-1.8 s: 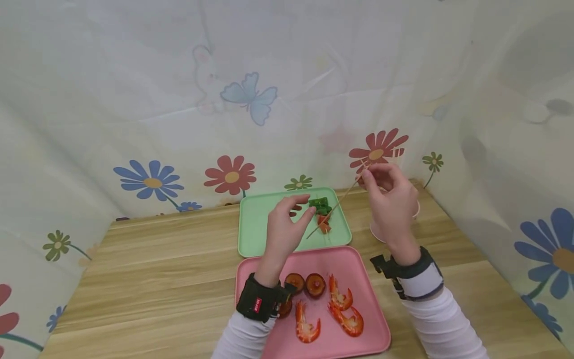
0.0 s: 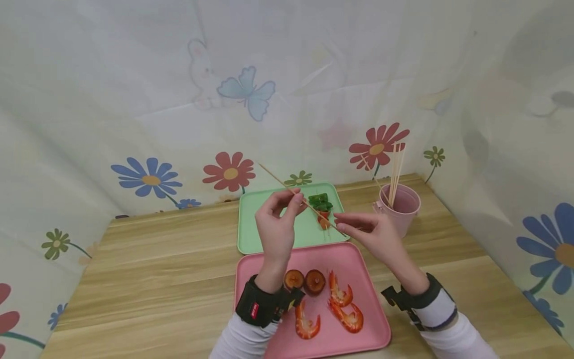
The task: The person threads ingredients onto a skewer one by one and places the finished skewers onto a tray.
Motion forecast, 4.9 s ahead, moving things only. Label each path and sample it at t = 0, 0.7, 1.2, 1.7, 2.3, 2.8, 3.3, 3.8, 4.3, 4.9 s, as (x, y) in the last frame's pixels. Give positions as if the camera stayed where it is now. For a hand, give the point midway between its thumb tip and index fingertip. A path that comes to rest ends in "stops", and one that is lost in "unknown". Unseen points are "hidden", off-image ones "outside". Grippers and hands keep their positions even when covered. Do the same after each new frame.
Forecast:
wooden skewer: (303, 200) (304, 198) (329, 186) (343, 185) (345, 185) (343, 186) stops
orange shrimp: (305, 326) (305, 326) (305, 326) (305, 326) (305, 326) (313, 328) (315, 327) (315, 325) (315, 299) (298, 267)
left hand: (305, 194) (308, 195) (354, 269) (352, 307) (306, 313) (310, 314) (317, 305) (318, 309) (313, 303) (302, 268)
right hand: (341, 220) (350, 227) (376, 218) (391, 220) (393, 220) (392, 220) (391, 221) (390, 222) (391, 222) (391, 217)

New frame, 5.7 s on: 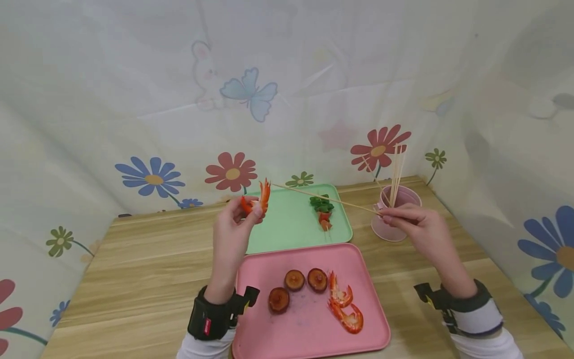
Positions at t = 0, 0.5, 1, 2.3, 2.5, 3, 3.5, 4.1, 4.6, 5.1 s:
wooden skewer: (326, 198) (323, 201) (323, 202) (325, 204) (325, 204) (324, 208) (323, 210) (323, 211) (320, 210) (309, 216)
orange shrimp: (259, 202) (254, 188) (253, 188) (254, 187) (255, 188) (261, 192) (260, 193) (263, 194) (262, 193) (277, 208)
left hand: (265, 204) (259, 191) (258, 191) (259, 192) (260, 193) (265, 196) (265, 196) (268, 199) (265, 198) (283, 208)
right hand: (385, 215) (384, 217) (386, 218) (390, 220) (390, 220) (385, 225) (382, 227) (382, 227) (378, 228) (370, 234)

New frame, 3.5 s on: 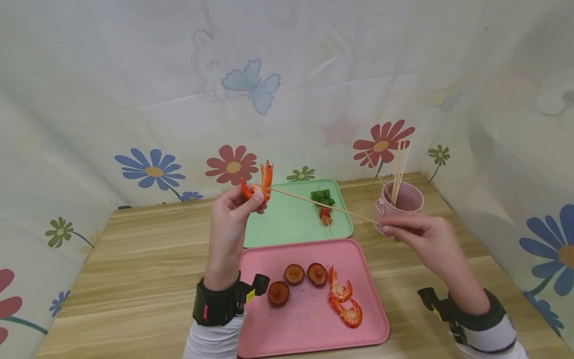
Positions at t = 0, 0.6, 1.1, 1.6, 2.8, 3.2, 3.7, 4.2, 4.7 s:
wooden skewer: (325, 205) (325, 207) (322, 206) (310, 211) (304, 212) (305, 214) (305, 215) (305, 217) (304, 222)
orange shrimp: (262, 187) (265, 189) (264, 187) (279, 202) (309, 215) (311, 216) (312, 218) (317, 220) (317, 224)
left hand: (267, 191) (270, 194) (267, 193) (285, 203) (310, 219) (314, 221) (314, 224) (319, 230) (319, 233)
right hand: (384, 224) (384, 224) (380, 224) (372, 230) (365, 237) (366, 240) (365, 243) (363, 245) (361, 249)

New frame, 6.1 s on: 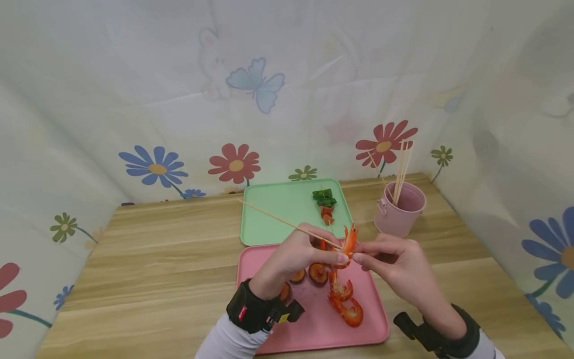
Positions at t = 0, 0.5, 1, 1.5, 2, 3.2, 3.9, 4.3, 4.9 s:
wooden skewer: (297, 227) (296, 222) (327, 203) (372, 191) (382, 187) (383, 187) (367, 185) (356, 184) (353, 201)
orange shrimp: (343, 249) (338, 246) (361, 231) (400, 220) (413, 219) (412, 219) (397, 215) (388, 214) (387, 227)
orange shrimp: (349, 313) (349, 313) (349, 313) (349, 313) (349, 313) (346, 296) (330, 249) (314, 234) (288, 218)
left hand: (348, 254) (342, 249) (351, 255) (356, 287) (344, 305) (355, 299) (327, 230) (311, 213) (294, 198)
right hand: (357, 252) (355, 250) (383, 234) (420, 225) (432, 228) (431, 226) (417, 221) (408, 219) (409, 229)

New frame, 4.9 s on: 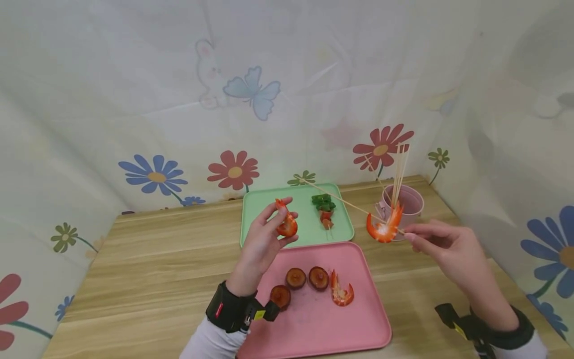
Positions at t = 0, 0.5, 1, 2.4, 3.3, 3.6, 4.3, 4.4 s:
wooden skewer: (351, 204) (344, 216) (337, 220) (328, 220) (319, 227) (318, 226) stops
orange shrimp: (385, 229) (383, 238) (380, 243) (371, 244) (352, 250) (352, 250) (345, 253) (346, 253)
orange shrimp: (286, 222) (265, 205) (263, 203) (275, 206) (305, 224) (305, 224) (318, 231) (319, 231)
left hand: (292, 203) (272, 198) (268, 199) (280, 205) (307, 221) (311, 224) (322, 232) (324, 233)
right hand: (407, 231) (404, 236) (402, 240) (392, 243) (372, 252) (371, 253) (364, 256) (364, 256)

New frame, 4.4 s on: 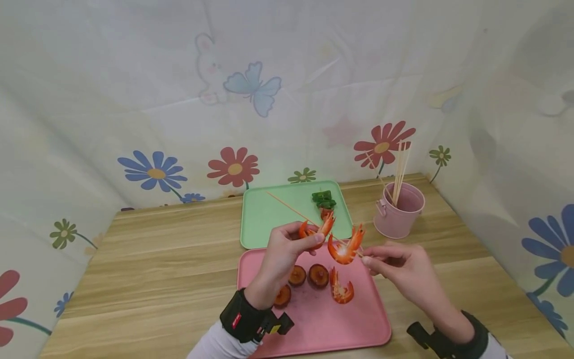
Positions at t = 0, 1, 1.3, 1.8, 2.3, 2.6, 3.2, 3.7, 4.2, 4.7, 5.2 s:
wooden skewer: (315, 224) (323, 218) (343, 205) (375, 201) (373, 197) (371, 197) (371, 197) (370, 196) (368, 193) (354, 192) (346, 199)
orange shrimp: (346, 251) (357, 245) (379, 235) (406, 230) (405, 227) (404, 227) (403, 227) (403, 227) (399, 223) (387, 220) (381, 225)
orange shrimp: (319, 229) (327, 230) (347, 219) (375, 212) (374, 209) (373, 209) (372, 209) (372, 208) (368, 206) (356, 205) (349, 213)
orange shrimp: (341, 291) (341, 291) (341, 291) (341, 291) (346, 292) (350, 293) (356, 295) (355, 296) (346, 273) (312, 228) (275, 198)
left hand: (324, 231) (332, 233) (341, 252) (348, 283) (348, 288) (345, 290) (355, 299) (354, 287) (347, 270) (313, 224) (277, 197)
right hand: (364, 255) (377, 246) (398, 237) (422, 236) (423, 232) (421, 233) (421, 232) (420, 231) (418, 227) (404, 223) (399, 225)

